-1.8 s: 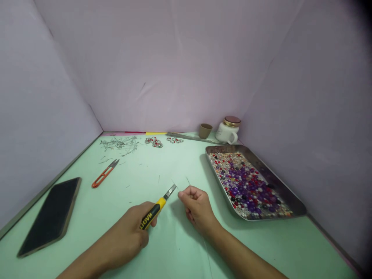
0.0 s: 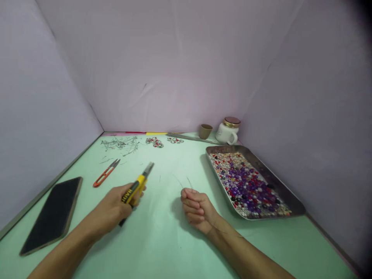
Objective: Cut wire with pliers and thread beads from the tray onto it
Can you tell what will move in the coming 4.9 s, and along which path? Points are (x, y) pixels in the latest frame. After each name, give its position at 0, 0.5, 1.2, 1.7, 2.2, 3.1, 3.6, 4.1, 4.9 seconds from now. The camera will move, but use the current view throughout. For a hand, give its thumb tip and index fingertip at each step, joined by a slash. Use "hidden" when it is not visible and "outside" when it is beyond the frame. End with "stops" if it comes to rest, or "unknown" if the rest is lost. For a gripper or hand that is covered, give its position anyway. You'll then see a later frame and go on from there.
yellow and black pliers: (138, 186) (163, 208) (156, 203) (156, 206) (156, 207) (158, 209) (156, 208) (151, 200) (129, 216)
thin metal wire: (181, 186) (183, 188) (181, 190) (179, 191) (180, 192) (179, 191) (178, 191) (177, 192) (166, 213)
left hand: (129, 209)/(138, 196) (142, 239)/(156, 227) (138, 235)/(151, 220) (137, 236)/(150, 224) (141, 237)/(152, 225) (139, 242)/(152, 228) (136, 240)/(146, 226) (138, 226)/(145, 218) (125, 239)/(128, 229)
right hand: (186, 194)/(187, 198) (188, 194)/(193, 200) (183, 192)/(183, 200) (180, 193)/(180, 201) (179, 193)/(181, 202) (179, 192)/(181, 201) (179, 193)/(180, 201) (177, 193)/(178, 202) (173, 215)/(172, 217)

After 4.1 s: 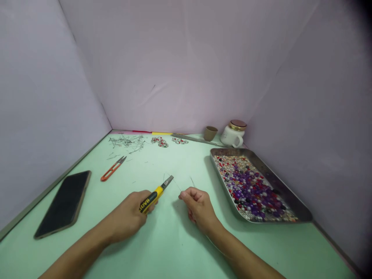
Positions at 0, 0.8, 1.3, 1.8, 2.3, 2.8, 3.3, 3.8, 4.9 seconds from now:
yellow and black pliers: (156, 195) (110, 261) (95, 257) (68, 242) (100, 273) outside (96, 275) hidden (116, 241)
thin metal wire: (180, 190) (170, 209) (169, 210) (170, 213) (172, 206) (172, 210) hidden hidden hidden
pale braided cord with loop and loose strands: hidden hidden hidden hidden hidden (168, 204) (168, 204) (183, 199) (306, 183)
left hand: (143, 219)/(149, 212) (130, 231)/(133, 222) (125, 224)/(128, 217) (108, 216)/(112, 203) (121, 237)/(127, 223) (124, 244)/(132, 229) (107, 252)/(116, 243) unknown
right hand: (181, 191)/(181, 200) (176, 211)/(175, 213) (173, 215)/(175, 224) (175, 219)/(176, 228) (177, 213)/(178, 220) (175, 216)/(175, 223) (210, 192)/(208, 200) (200, 189)/(204, 196) (287, 151)/(284, 156)

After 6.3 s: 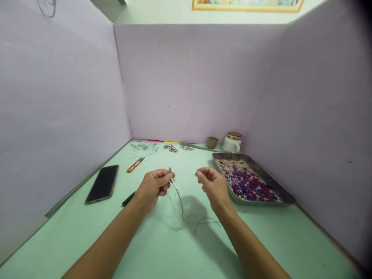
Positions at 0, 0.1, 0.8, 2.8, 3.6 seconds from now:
right hand: (196, 173)/(197, 174) (191, 176)/(190, 180) (174, 194)/(173, 192) (159, 211)/(155, 215) (176, 194)/(176, 194)

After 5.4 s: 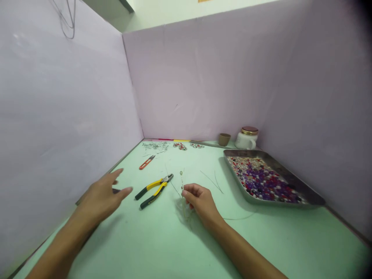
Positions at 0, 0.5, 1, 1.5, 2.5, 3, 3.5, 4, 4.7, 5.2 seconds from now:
pale braided cord with loop and loose strands: (183, 192) (194, 192) (192, 201) (191, 199) (185, 191) (192, 195) (192, 196) (192, 196) (197, 195) (201, 201)
black smartphone: (115, 191) (89, 218) stops
left hand: (138, 182)/(132, 169) (193, 189)/(193, 186) (190, 194)/(191, 196) (188, 190)/(190, 194) (185, 181)/(184, 186) (189, 188)/(190, 193) (190, 192)/(192, 194) (191, 191)/(192, 194) (197, 194)/(197, 200) (201, 202)/(199, 207)
right hand: (183, 191)/(183, 190) (193, 188)/(194, 186) (191, 194)/(192, 190) (192, 195)/(191, 190) (205, 187)/(203, 186) (192, 191)/(192, 190) (194, 193)/(194, 195) (193, 191)/(194, 192) (200, 183)/(199, 183) (205, 180)/(206, 183)

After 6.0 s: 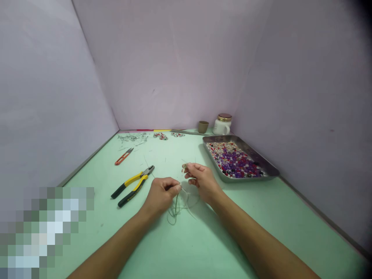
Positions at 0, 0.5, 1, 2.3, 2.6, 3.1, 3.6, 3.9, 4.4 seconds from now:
pale braided cord with loop and loose strands: (181, 189) (181, 187) (181, 187) (177, 184) (179, 182) (185, 176) (189, 176) (192, 179) (174, 185)
left hand: (180, 186)/(179, 193) (180, 188)/(181, 196) (181, 189)/(180, 195) (179, 182)/(179, 187) (180, 185)/(179, 191) (183, 191)/(179, 196) (184, 201)/(179, 205) (180, 226)/(186, 227) (173, 180)/(173, 181)
right hand: (188, 164)/(185, 168) (183, 171)/(181, 167) (182, 174)/(181, 168) (178, 180)/(175, 177) (177, 179)/(179, 178) (190, 163)/(192, 165) (193, 160)/(195, 162) (192, 162)/(192, 163) (173, 184)/(173, 176)

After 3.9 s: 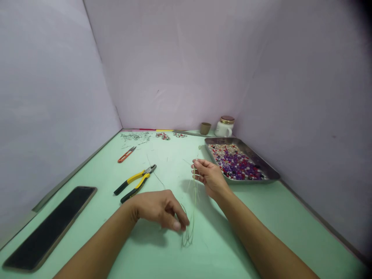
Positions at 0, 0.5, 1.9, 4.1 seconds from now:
pale braided cord with loop and loose strands: (195, 178) (177, 183) (181, 187) hidden
left hand: (182, 223)/(187, 225) (175, 179)/(175, 180) (178, 190)/(177, 190) (141, 166)/(141, 167)
right hand: (194, 162)/(195, 164) (175, 183)/(176, 176) (179, 175)/(182, 179) unknown

